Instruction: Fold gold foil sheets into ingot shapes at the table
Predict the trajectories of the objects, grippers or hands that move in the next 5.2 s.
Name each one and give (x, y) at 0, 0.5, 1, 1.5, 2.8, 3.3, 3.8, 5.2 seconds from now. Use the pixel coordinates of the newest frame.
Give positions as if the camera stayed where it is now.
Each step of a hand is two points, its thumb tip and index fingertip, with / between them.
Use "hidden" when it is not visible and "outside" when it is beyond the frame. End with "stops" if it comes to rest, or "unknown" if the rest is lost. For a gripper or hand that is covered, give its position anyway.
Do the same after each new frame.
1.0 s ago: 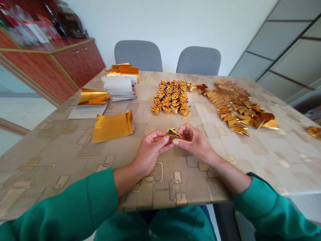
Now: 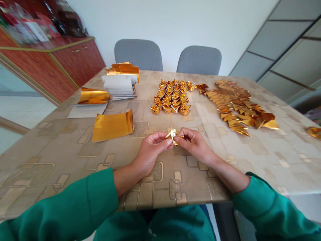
left hand: (175, 140)/(172, 138) (172, 138)/(166, 136) (172, 138)/(166, 136) (174, 139)/(169, 138) (173, 139)/(165, 137) (171, 134)/(168, 135) (173, 137)/(166, 138) (176, 139)/(172, 142)
right hand: (174, 138)/(181, 144) (176, 134)/(180, 141) (170, 143)/(176, 148) (174, 140)/(178, 145) (176, 137)/(182, 143) (176, 137)/(183, 142) (178, 133)/(184, 143) (181, 130)/(179, 142)

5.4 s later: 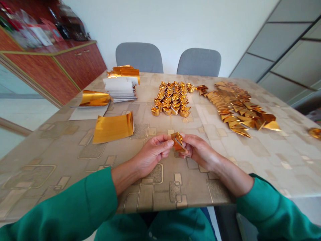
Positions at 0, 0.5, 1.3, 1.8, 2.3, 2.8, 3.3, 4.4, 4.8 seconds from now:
small gold foil ingot: (178, 142) (177, 147) (176, 145) (173, 145) (177, 149) (174, 146) (174, 147) (172, 145) (174, 140)
left hand: (176, 142)/(173, 145) (176, 147)/(176, 150) (172, 145)/(168, 144) (172, 144)/(168, 141) (175, 147)/(173, 144) (173, 145)/(172, 142) (179, 147)/(170, 144) (174, 144)/(170, 141) (170, 142)/(168, 138)
right hand: (180, 135)/(181, 146) (183, 140)/(189, 149) (180, 141)/(187, 149) (179, 138)/(185, 149) (180, 144)/(190, 152) (179, 141)/(188, 149) (177, 141)/(186, 147) (176, 138)/(186, 150) (180, 135)/(176, 139)

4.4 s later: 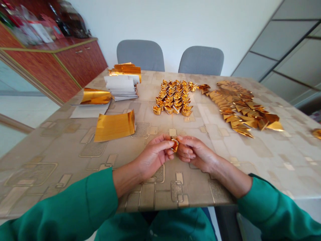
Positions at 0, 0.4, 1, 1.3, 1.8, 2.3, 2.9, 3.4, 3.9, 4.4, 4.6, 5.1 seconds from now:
small gold foil ingot: (175, 145) (177, 139) (178, 139) (179, 140) (175, 144) (178, 141) (176, 145) (180, 142) (173, 137) (177, 137) (197, 121) (199, 97)
left hand: (176, 143)/(172, 141) (172, 141)/(170, 138) (176, 144)/(171, 139) (175, 141)/(172, 138) (178, 145)/(174, 138) (175, 142)/(174, 136) (178, 145)/(175, 137) (177, 148)/(181, 133) (177, 143)/(172, 135) (177, 140)/(175, 133) (168, 148)/(171, 136) (128, 137)/(125, 122)
right hand: (178, 138)/(188, 149) (182, 134)/(178, 139) (178, 143)/(177, 140) (182, 138)/(178, 140) (179, 139)/(183, 148) (182, 136)/(188, 145) (179, 139)/(183, 148) (182, 138)/(189, 146) (176, 141)/(176, 135) (178, 144)/(175, 136) (196, 127)/(195, 119) (202, 101)/(200, 98)

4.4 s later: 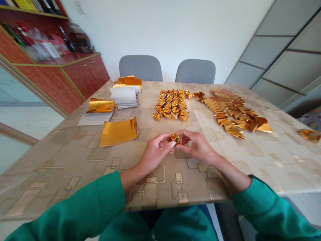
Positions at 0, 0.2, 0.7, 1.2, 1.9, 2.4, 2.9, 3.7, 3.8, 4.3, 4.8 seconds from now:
small gold foil ingot: (175, 139) (192, 124) (195, 104) (188, 97) stops
gold foil sheet with white back: (119, 132) (119, 132) (119, 132) (120, 129) (121, 131) (145, 142) (156, 144) (166, 145) stops
left hand: (175, 142)/(174, 137) (168, 150)/(170, 139) (131, 142)/(128, 128) (133, 144)/(128, 130) (134, 141)/(131, 136) (153, 156)/(156, 152) (147, 137)/(144, 120) (154, 154)/(154, 154) (153, 150)/(153, 149) (167, 161)/(169, 146) (172, 174)/(173, 152)
right hand: (176, 146)/(174, 139) (192, 130)/(191, 123) (197, 108)/(195, 105) (191, 99)/(190, 95) (195, 99)/(193, 97) (175, 129)/(173, 129) (168, 137)/(164, 123) (185, 155)/(184, 156) (182, 148)/(184, 152) (177, 140)/(179, 142) (178, 140)/(180, 143)

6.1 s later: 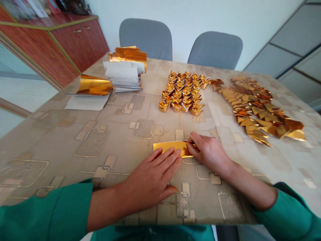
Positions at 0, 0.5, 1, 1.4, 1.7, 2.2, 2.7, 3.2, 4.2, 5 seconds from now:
left hand: (178, 191)/(182, 160) (178, 189)/(181, 160) (178, 188)/(183, 160) (168, 189)/(176, 161) (151, 191)/(162, 164) (155, 186)/(163, 164) (162, 164)/(162, 160) (159, 158)/(159, 154) (158, 149)/(153, 149) (162, 162)/(166, 157)
right hand: (191, 143)/(191, 146) (189, 142)/(190, 145) (186, 163)/(183, 161) (189, 172)/(184, 159) (189, 170)/(185, 160) (185, 172)/(183, 161) (185, 163)/(185, 159) (171, 158)/(174, 162) (172, 150)/(176, 155) (173, 151)/(177, 156)

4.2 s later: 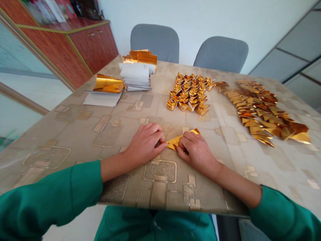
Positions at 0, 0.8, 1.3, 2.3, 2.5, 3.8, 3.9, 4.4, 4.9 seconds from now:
gold foil sheet with white back: (179, 141) (181, 141) (184, 142) (183, 141) (182, 141) (184, 146) (184, 146) (179, 143) (181, 141)
left hand: (166, 143)/(161, 143) (169, 155)/(173, 152) (169, 158)/(179, 152) (162, 155)/(169, 147) (158, 157)/(165, 147) (166, 160)/(174, 152) (162, 155)/(171, 149) (181, 165)/(178, 157) (176, 159)/(171, 158)
right hand: (179, 145)/(182, 150) (180, 146)/(183, 151) (189, 162)/(182, 159) (180, 159)/(176, 146) (180, 160)/(176, 147) (203, 152)/(197, 149) (202, 157)/(196, 152) (187, 161)/(185, 157) (183, 164)/(178, 155)

